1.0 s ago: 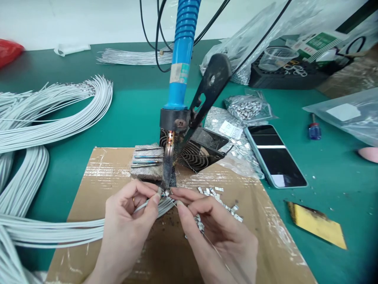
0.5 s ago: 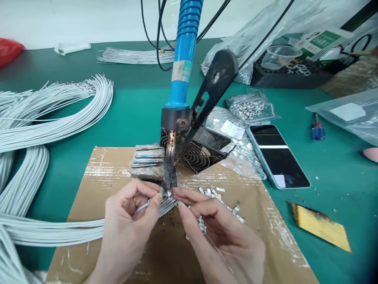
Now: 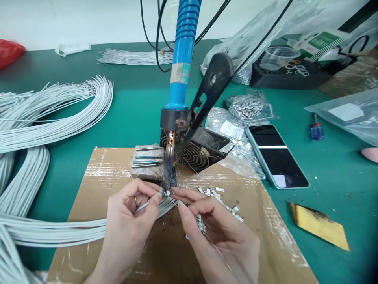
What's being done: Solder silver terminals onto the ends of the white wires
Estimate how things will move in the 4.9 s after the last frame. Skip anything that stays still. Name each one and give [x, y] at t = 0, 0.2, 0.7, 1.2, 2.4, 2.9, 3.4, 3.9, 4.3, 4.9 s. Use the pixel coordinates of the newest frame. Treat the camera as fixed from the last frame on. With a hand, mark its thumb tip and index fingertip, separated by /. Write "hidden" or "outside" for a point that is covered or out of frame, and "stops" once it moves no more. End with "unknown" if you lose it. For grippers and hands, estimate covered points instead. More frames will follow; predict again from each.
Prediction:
white wire: [142, 207] [142, 206] [141, 204] [141, 205] [142, 205] [141, 236] [148, 274] outside stops
white wire: hidden hidden hidden hidden hidden hidden hidden hidden outside [145, 262]
thin solder wire: [216, 250] [216, 249] [215, 247] [215, 247] [215, 249] [215, 263] [294, 262] outside outside outside
silver terminal: [168, 192] [167, 192] [167, 191] [168, 191] [166, 192] [170, 218] [178, 253] outside stops
silver terminal: hidden hidden hidden hidden hidden [187, 234] [187, 234] [187, 234] [188, 239] [181, 262]
left hand: [164, 195]/[160, 201] [164, 194]/[158, 200] [162, 192]/[157, 198] [160, 189]/[157, 198] [158, 189]/[156, 199] [168, 222]/[159, 230] unknown
right hand: [180, 204]/[183, 222] [179, 202]/[184, 223] [179, 201]/[182, 220] [178, 201]/[182, 220] [177, 201]/[180, 220] [220, 203]/[220, 215] [313, 250]/[260, 239] [199, 238]/[195, 236] [193, 241]/[188, 243] [178, 253]/[177, 254]

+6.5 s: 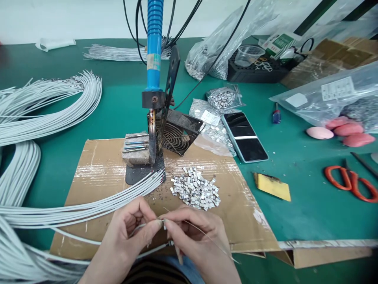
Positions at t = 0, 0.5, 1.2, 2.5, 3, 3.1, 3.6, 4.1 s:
white wire: [139, 227] [140, 230] [142, 221] [142, 230] [141, 220] [140, 220] [145, 218] [146, 218]
thin solder wire: [204, 234] [207, 236] [201, 233] [198, 227] [226, 226] [226, 230] [217, 240] hidden
silver terminal: [165, 226] [166, 221] [172, 221] [166, 228] [189, 206] [187, 209] [175, 217] hidden
left hand: [163, 214]/[153, 228] [168, 212]/[158, 225] [168, 210]/[159, 216] [164, 220]/[155, 233] [165, 206]/[161, 218] [165, 204]/[161, 217] [167, 209]/[164, 220] [167, 211]/[165, 220]
right hand: [160, 220]/[157, 221] [162, 213]/[159, 221] [176, 215]/[163, 213] [165, 222]/[159, 226] [189, 201]/[184, 200] [188, 203]/[184, 203] [174, 210]/[166, 206] [181, 225]/[168, 206]

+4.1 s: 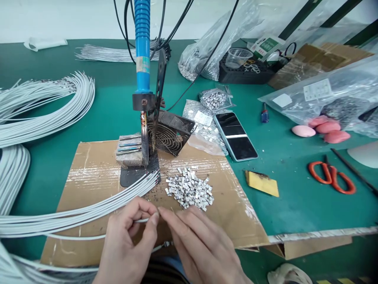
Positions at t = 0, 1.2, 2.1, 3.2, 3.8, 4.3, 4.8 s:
thin solder wire: hidden [210, 233] [205, 241] [206, 238] [209, 232] [208, 235] [209, 237]
left hand: [161, 213]/[159, 221] [165, 213]/[155, 224] [164, 214]/[155, 226] [167, 215]/[157, 227] [166, 221]/[159, 228] stops
right hand: [175, 226]/[161, 208] [169, 213]/[164, 214] [169, 219]/[159, 215] [167, 219]/[162, 218] [167, 213]/[165, 220] [167, 215]/[162, 215] [167, 214]/[162, 213]

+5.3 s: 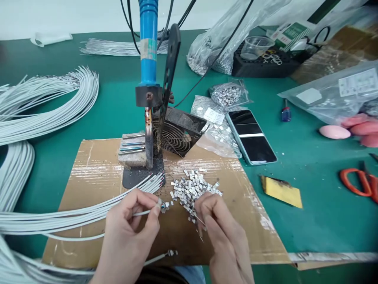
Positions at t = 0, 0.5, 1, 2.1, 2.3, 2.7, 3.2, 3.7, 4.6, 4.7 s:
white wire: [141, 214] [132, 195] [129, 182] stops
thin solder wire: [201, 222] [189, 212] [187, 200] stops
silver terminal: [167, 205] [157, 183] [152, 172] stops
left hand: [159, 209]/[155, 213] [150, 188]/[146, 193] [147, 174]/[144, 179] [147, 172]/[142, 178] [146, 172]/[143, 177] [147, 173]/[142, 179] [146, 171]/[142, 178] [147, 172]/[142, 177] stops
right hand: [203, 205]/[199, 223] [173, 191]/[174, 206] [168, 179]/[172, 194] stops

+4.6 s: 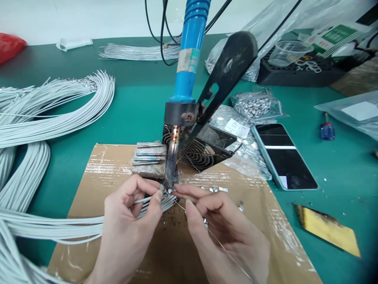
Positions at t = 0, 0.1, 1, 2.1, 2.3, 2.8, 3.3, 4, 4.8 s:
thin solder wire: [215, 237] [215, 238] [215, 238] [217, 240] [217, 241] [216, 240] [216, 241] [216, 243] [217, 248]

